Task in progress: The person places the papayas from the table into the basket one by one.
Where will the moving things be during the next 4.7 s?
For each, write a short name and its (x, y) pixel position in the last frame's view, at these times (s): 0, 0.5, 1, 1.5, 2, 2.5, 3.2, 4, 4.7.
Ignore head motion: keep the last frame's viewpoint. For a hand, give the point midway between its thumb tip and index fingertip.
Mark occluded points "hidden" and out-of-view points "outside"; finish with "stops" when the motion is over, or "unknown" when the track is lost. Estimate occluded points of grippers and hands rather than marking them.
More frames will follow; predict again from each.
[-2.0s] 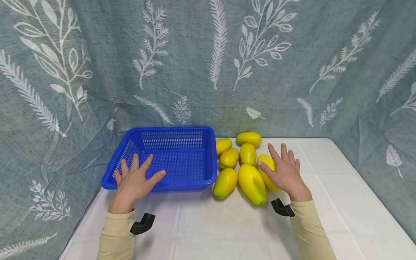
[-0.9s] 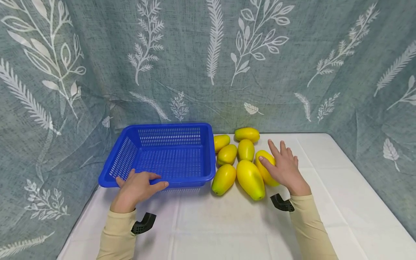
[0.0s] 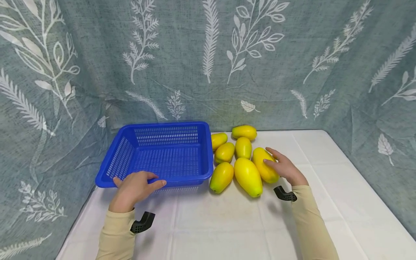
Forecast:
large yellow papaya: (265, 165) (268, 165) (255, 137) (183, 147) (173, 162) (155, 169) stops
right hand: (255, 153) (258, 152) (251, 127) (180, 135) (168, 151) (169, 154) (230, 122) (252, 157) (239, 162)

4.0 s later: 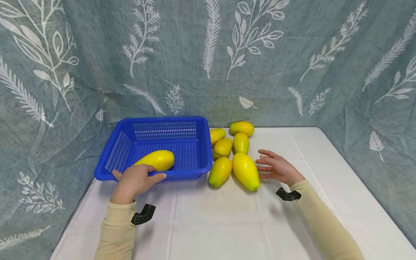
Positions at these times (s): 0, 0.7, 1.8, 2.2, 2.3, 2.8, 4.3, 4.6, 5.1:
large yellow papaya: (246, 171) (243, 171) (202, 133) (178, 141) (177, 143) (172, 147) stops
right hand: (250, 153) (237, 158) (202, 121) (177, 128) (175, 132) (173, 138) (247, 127) (253, 141) (239, 155)

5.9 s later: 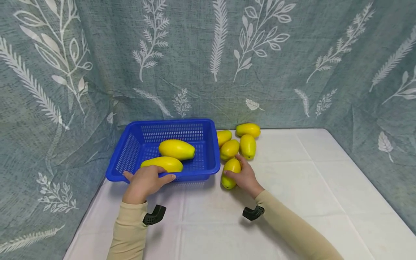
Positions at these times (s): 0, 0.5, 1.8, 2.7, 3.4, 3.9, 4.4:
yellow papaya: (231, 173) (233, 173) (224, 134) (192, 159) stops
right hand: (222, 161) (226, 162) (218, 124) (183, 149) (183, 148) (229, 131) (260, 141)

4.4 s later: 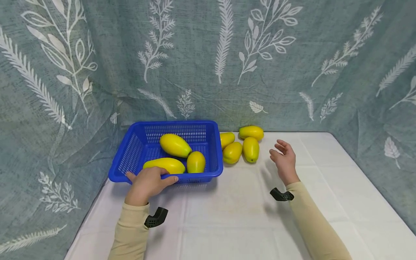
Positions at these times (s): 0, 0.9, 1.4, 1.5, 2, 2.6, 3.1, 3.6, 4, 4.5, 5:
yellow papaya: (251, 149) (251, 150) (251, 149) (250, 149) (236, 128) (197, 135) (197, 143) (197, 146) (202, 148) stops
right hand: (264, 144) (244, 141) (241, 141) (242, 141) (228, 121) (189, 128) (187, 137) (188, 139) (199, 124) (247, 130) (247, 142)

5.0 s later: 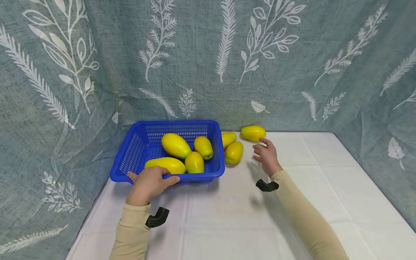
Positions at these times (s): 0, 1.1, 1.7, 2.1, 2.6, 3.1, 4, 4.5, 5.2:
yellow papaya: (234, 153) (233, 153) (240, 152) (236, 131) (204, 140) (200, 154) (206, 159) stops
right hand: (248, 141) (226, 142) (233, 140) (229, 121) (194, 131) (186, 147) (195, 138) (230, 125) (250, 133)

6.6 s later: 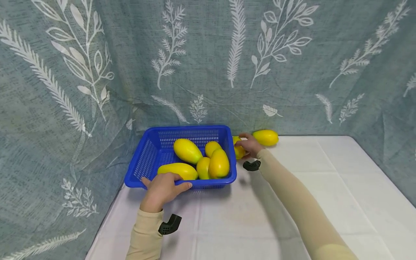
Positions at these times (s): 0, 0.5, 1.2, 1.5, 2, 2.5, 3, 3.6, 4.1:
yellow papaya: (238, 147) (238, 151) (243, 133) (224, 130) (202, 136) (201, 144) stops
right hand: (228, 140) (225, 143) (234, 127) (216, 124) (193, 131) (193, 138) (203, 129) (256, 127) (271, 133)

